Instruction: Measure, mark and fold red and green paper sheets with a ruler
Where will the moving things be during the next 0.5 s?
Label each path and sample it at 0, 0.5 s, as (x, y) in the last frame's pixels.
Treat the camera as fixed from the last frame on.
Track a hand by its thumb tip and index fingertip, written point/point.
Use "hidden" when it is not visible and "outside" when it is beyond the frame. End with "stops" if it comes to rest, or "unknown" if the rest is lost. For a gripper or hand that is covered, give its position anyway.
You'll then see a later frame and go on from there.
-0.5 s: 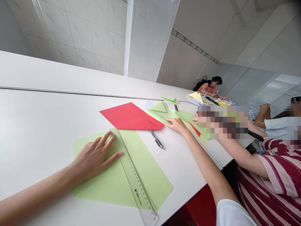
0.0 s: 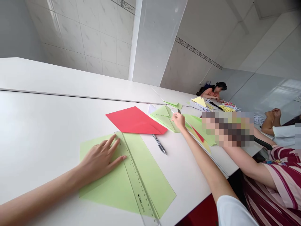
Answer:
left hand: (125, 154)/(120, 140) (122, 144)/(119, 134)

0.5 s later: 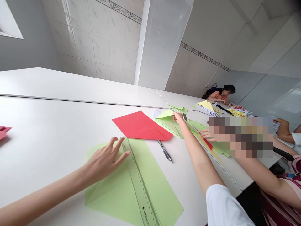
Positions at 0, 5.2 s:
red paper sheet: (141, 126) (159, 121)
left hand: (128, 149)/(125, 138) (145, 142)/(145, 127)

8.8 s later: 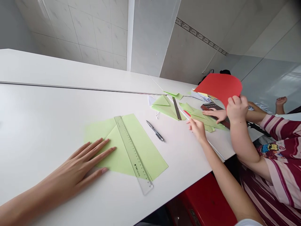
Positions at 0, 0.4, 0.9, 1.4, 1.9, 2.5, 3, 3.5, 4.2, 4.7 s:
clear plastic ruler: (133, 153) (133, 153) (133, 153) (133, 153) (137, 143) (136, 144) (136, 148) (140, 149) (153, 133) (154, 134)
black and grey pen: (156, 131) (155, 133) (155, 130) (146, 142) (145, 146) (144, 147) (145, 149) (147, 148) (152, 131) (152, 132)
left hand: (104, 170)/(114, 149) (108, 159)/(114, 141) (107, 158)/(115, 141) (107, 157)/(117, 141) (108, 155)/(119, 139) (107, 155)/(119, 140) (116, 170)/(129, 150) (117, 175)/(131, 156) (115, 168)/(128, 158) (114, 162)/(119, 143)

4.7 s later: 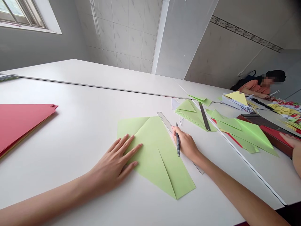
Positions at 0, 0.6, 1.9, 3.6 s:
large creased green paper sheet: (153, 153) (153, 153) (153, 153) (133, 129)
clear plastic ruler: (180, 142) (179, 129) (184, 136) (184, 136)
black and grey pen: (178, 140) (180, 134) (198, 122) (166, 156)
left hand: (136, 163)/(143, 145) (125, 154)/(136, 139) (126, 151)/(134, 138) unknown
right hand: (174, 136)/(175, 137) (179, 131)/(179, 132) (192, 122)/(193, 118) (165, 140)/(161, 144)

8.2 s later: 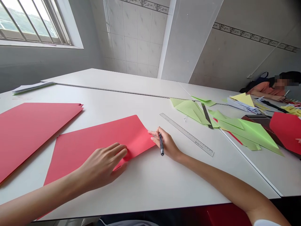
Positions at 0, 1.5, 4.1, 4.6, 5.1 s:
clear plastic ruler: (186, 134) (186, 134) (181, 130) (190, 140) (193, 166)
black and grey pen: (161, 143) (170, 137) (188, 136) (201, 155) (228, 208)
red paper sheet: (106, 141) (131, 158) (144, 167) (137, 141) (126, 124)
right hand: (151, 136)/(159, 139) (164, 133)/(171, 134) (184, 132)/(187, 132) (194, 151)/(197, 153) (218, 201)/(210, 189)

